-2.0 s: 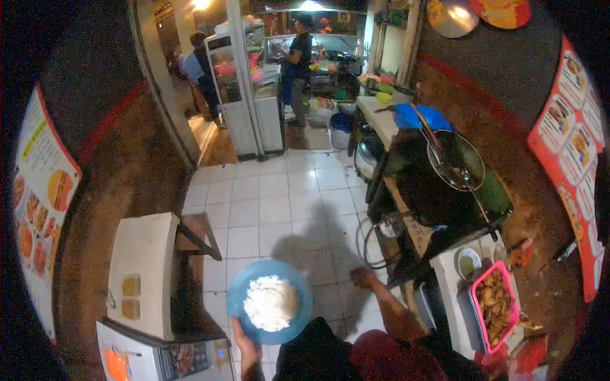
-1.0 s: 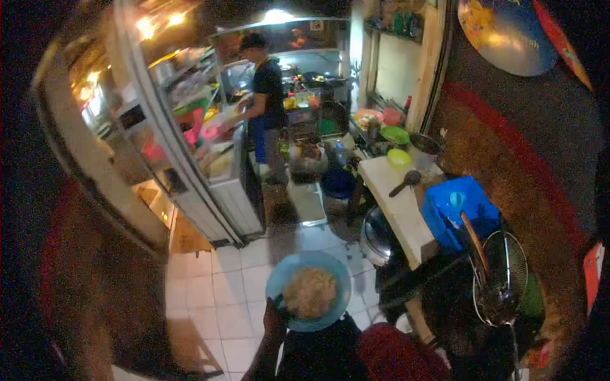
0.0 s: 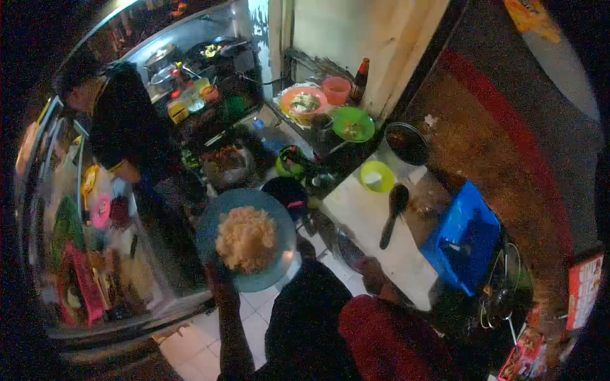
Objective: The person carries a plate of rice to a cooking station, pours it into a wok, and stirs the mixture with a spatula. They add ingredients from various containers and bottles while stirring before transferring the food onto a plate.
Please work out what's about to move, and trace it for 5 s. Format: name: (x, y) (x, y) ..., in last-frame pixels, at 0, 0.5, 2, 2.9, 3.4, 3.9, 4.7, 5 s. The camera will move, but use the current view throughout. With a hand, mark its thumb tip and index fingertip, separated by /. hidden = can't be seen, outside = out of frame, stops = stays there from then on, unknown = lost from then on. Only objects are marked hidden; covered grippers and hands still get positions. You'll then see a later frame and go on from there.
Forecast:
blue plastic plate: (246, 239) (230, 210) (235, 175) (233, 162) (220, 155) (212, 147) (197, 94) (207, 84)
left hand: (209, 270)/(209, 258) (210, 232)/(207, 230) (209, 202)/(213, 202) (202, 187)/(210, 183) (193, 177)/(200, 176) (185, 163)/(184, 162) (169, 101)/(177, 104) (183, 95)/(183, 95)
right hand: (358, 261)/(355, 261) (358, 132)/(361, 133) (350, 129)/(354, 126) (349, 122)/(353, 120) (320, 63)/(323, 60) (229, 9)/(217, 19) (243, 116)/(246, 121) (251, 104)/(254, 109)

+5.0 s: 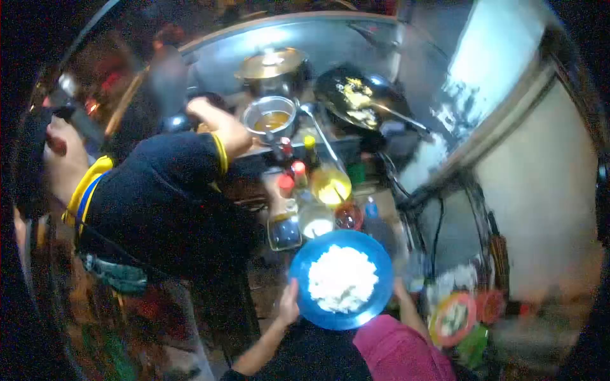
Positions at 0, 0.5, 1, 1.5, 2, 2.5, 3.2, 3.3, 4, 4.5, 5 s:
blue plastic plate: (341, 279) (377, 182) (369, 188) (362, 226) (379, 208) (402, 170) (407, 149) (405, 149) (364, 131) (363, 98) (367, 110)
long-handled metal spatula: (395, 114) (395, 114) (395, 114) (395, 114) (395, 114) (385, 115) (376, 103) (373, 113) (398, 114) (410, 116) (386, 98)
left hand: (295, 286)/(296, 274) (342, 209)/(341, 201) (352, 225)/(345, 216) (335, 266)/(338, 252) (373, 244)/(360, 243) (393, 201)/(387, 196) (397, 170)/(392, 169) (398, 170)/(391, 170) (359, 150)/(356, 150) (357, 112)/(351, 111) (360, 127)/(352, 126)
right hand: (385, 278)/(384, 281) (388, 179)/(390, 182) (385, 184)/(387, 185) (394, 206)/(396, 206) (429, 129)/(429, 118) (422, 127)/(417, 118) (410, 110)/(405, 104) (410, 113)/(405, 107) (432, 110)/(425, 105) (443, 116)/(439, 112) (410, 104)/(404, 96)

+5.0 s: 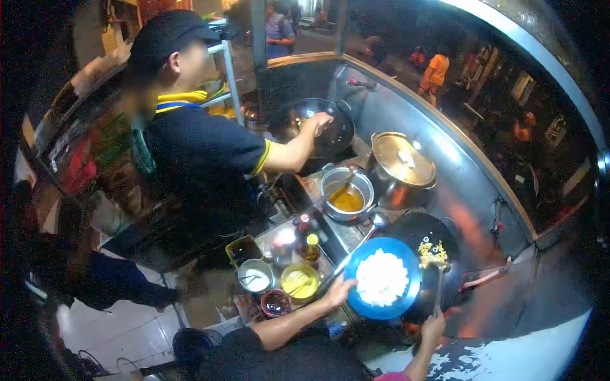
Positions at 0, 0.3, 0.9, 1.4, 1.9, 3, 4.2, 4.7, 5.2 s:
blue plastic plate: (382, 278) (373, 281) (418, 241) (459, 223) (419, 243) (352, 300) (220, 376) outside hidden
long-handled metal spatula: (438, 289) (417, 290) (419, 338) (415, 345) (414, 338) (404, 287) hidden (416, 289) (407, 302)
left hand: (356, 281)/(358, 272) (347, 284)/(349, 278) (392, 242)/(391, 232) (434, 238)/(445, 212) (401, 252)/(410, 234) (327, 309)/(319, 295) outside outside (291, 352)/(287, 347)
right hand: (430, 316)/(437, 307) (415, 317)/(421, 308) (418, 372)/(426, 365) outside/(424, 377) outside/(420, 375) (417, 316)/(419, 312) (392, 309)/(395, 305) (413, 318)/(416, 317) (410, 322)/(413, 319)

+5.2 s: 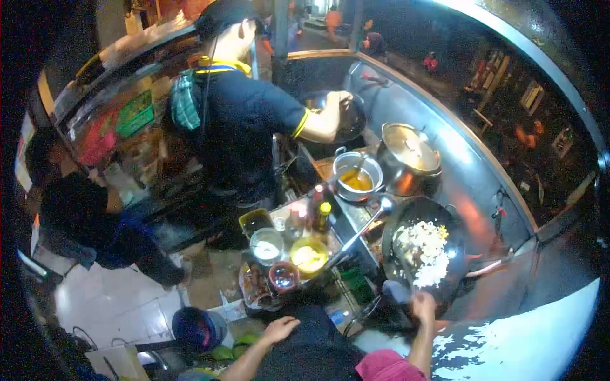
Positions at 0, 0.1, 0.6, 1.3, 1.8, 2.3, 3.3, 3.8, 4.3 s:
long-handled metal spatula: (412, 284) (416, 287) (463, 277) (459, 229) (471, 225) (474, 256) (427, 274) (432, 274) (419, 267)
left hand: (297, 323)/(292, 320) (307, 321)/(300, 317) (329, 313)/(318, 310) (344, 298)/(341, 298) (356, 292)/(351, 293) (399, 274)/(396, 289) (395, 274)/(387, 287) (372, 283)/(371, 291) (364, 298)/(360, 302)
right hand: (416, 297)/(419, 294) (424, 306)/(426, 306) (480, 263)/(484, 265) (483, 238)/(483, 238) (494, 224)/(496, 224) (491, 253)/(497, 250) (422, 297)/(422, 298) (427, 297)/(436, 290) (416, 289)/(416, 291)

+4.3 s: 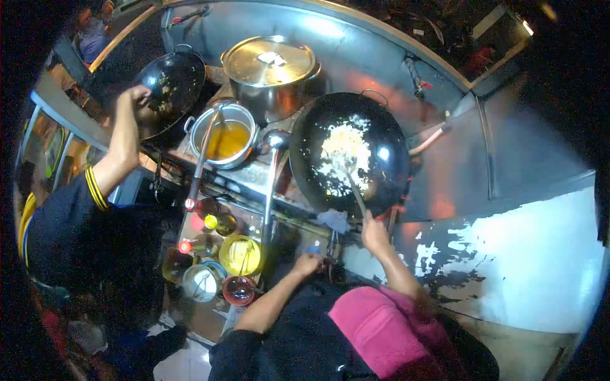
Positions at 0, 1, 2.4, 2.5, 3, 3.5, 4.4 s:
long-handled metal spatula: (356, 193) (371, 170) (368, 186) (356, 198) (370, 188) (361, 195) (354, 197)
left hand: (322, 257)/(320, 260) (325, 269)/(324, 268) (298, 285)/(294, 280) (296, 286)/(294, 280) (297, 287)/(293, 282) (295, 284)/(291, 277) (294, 292)/(289, 289)
right hand: (367, 220)/(369, 219) (382, 194)/(384, 190) (377, 211)/(376, 203) (367, 226)/(367, 222) (378, 212)/(378, 206) (381, 205)/(383, 204) (371, 221)/(371, 215)

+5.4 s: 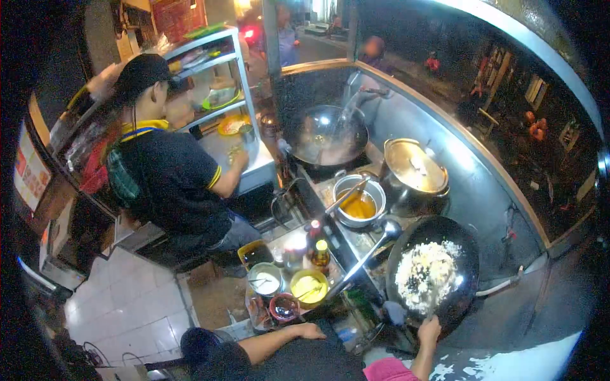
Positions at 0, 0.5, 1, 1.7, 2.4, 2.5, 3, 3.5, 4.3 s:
long-handled metal spatula: (434, 301) (424, 302) (426, 296) (427, 298) (462, 306) (455, 304) (441, 300) (430, 296) (418, 301)
left hand: (326, 336)/(318, 336) (312, 336)/(312, 331) (283, 344)/(279, 343) (273, 354)/(276, 349) (279, 355)/(282, 350) (280, 356)/(282, 351) (282, 358)/(282, 353) (279, 356)/(280, 351) (273, 357)/(274, 352)
right hand: (427, 319)/(430, 318) (418, 324)/(422, 321) (420, 318)/(427, 313) (421, 324)/(429, 319) (482, 296)/(487, 290) (473, 294)/(476, 291) (462, 299)/(464, 298) (437, 302)/(440, 299) (424, 318)/(425, 317)

